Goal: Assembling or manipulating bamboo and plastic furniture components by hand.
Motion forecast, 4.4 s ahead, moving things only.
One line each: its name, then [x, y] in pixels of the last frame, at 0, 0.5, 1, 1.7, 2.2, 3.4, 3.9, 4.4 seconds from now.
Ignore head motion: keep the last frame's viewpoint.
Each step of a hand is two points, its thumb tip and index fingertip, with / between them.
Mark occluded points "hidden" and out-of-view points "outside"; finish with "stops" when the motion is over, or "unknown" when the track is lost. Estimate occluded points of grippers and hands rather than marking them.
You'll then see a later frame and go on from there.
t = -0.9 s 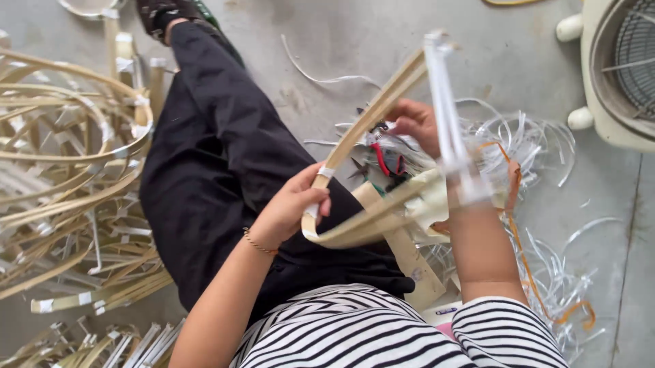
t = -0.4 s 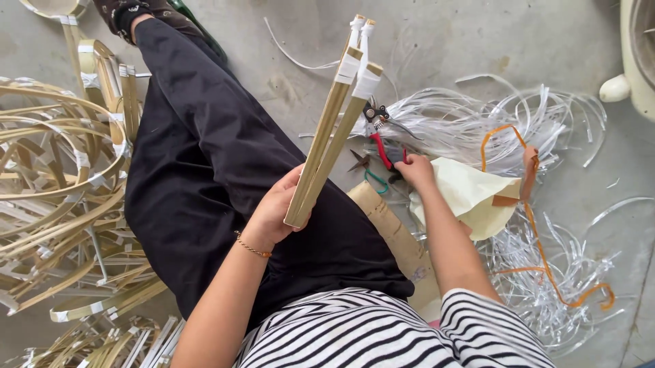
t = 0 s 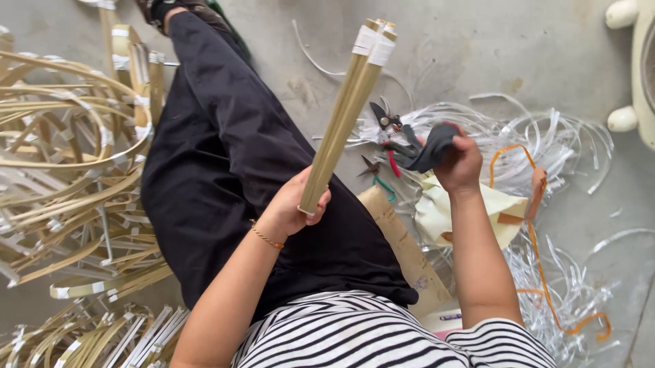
U-shaped bamboo frame with white crossbars: [345, 118] [355, 116] [358, 128] [383, 79] [297, 123] [357, 121] [376, 115] [371, 117]
dark gray cloth with red trim: [430, 149] [371, 68] [365, 78] [373, 161] [386, 130] [338, 147] [354, 150] [343, 152]
left hand: [322, 183]/[332, 169] [319, 194]/[332, 171] [317, 194]/[328, 172] [317, 160]/[295, 134] [334, 179]/[344, 163] [338, 175]/[348, 161] [334, 188]/[344, 163] [333, 187]/[344, 162]
right hand: [453, 141]/[439, 127] [361, 92]/[364, 78] [360, 100]/[357, 87] [384, 147]/[368, 137] [374, 145]/[375, 128] [347, 159]/[336, 140] [372, 165]/[353, 144] [353, 178]/[343, 155]

